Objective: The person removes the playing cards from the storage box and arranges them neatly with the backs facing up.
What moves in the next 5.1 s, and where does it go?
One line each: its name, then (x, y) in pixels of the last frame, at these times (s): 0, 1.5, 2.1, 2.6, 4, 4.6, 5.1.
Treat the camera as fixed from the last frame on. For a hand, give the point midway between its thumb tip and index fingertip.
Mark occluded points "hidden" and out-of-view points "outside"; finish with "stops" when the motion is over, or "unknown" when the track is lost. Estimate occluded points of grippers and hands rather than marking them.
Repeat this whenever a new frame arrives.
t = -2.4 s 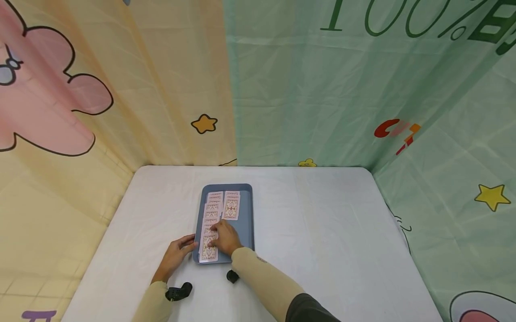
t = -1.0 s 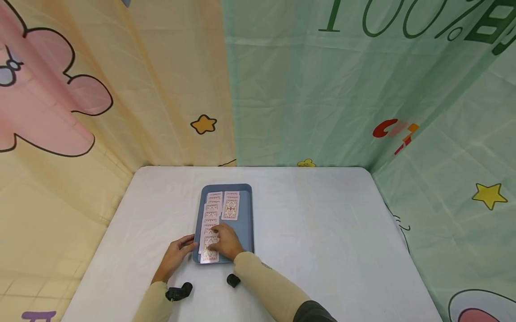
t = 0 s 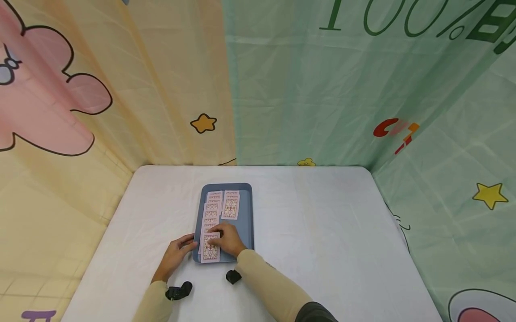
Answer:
red-backed playing card: (210, 247) (262, 196) (271, 198) stops
right hand: (205, 239) (262, 187) (269, 190) (269, 189) (216, 214) (206, 228) (207, 231)

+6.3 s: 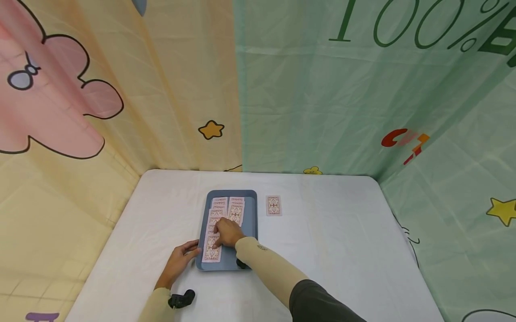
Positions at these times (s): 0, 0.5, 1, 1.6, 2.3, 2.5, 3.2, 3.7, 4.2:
red-backed playing card: (212, 249) (213, 249) (212, 250) (215, 246) (245, 216) (261, 206) (291, 204) stops
right hand: (211, 243) (209, 243) (210, 244) (210, 236) (243, 204) (260, 195) (290, 193) stops

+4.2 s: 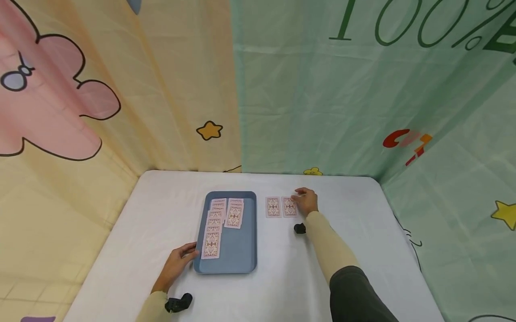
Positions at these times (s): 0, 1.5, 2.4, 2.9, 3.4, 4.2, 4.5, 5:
red-backed playing card: (211, 246) (211, 246) (210, 246) (210, 248) (211, 249) (214, 247) (222, 237) (249, 218)
right hand: (291, 194) (208, 232) (208, 240) (207, 242) (207, 242) (207, 236) (215, 226) (245, 206)

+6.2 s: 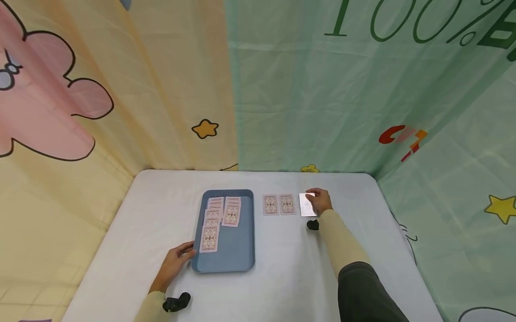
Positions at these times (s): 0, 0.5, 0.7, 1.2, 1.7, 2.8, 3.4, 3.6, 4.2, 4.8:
right hand: (305, 195) (303, 193) (304, 193) (296, 193) (251, 203) (205, 230) (205, 236) stops

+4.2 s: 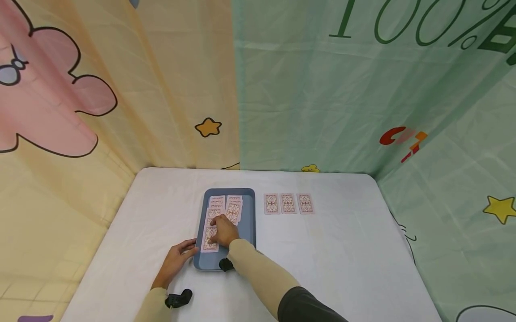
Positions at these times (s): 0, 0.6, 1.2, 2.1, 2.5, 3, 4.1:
red-backed playing card: (210, 240) (209, 242) (218, 237) (289, 204) (313, 199) (326, 204) (323, 203)
right hand: (207, 235) (205, 235) (212, 225) (285, 191) (313, 189) (325, 194) (324, 192)

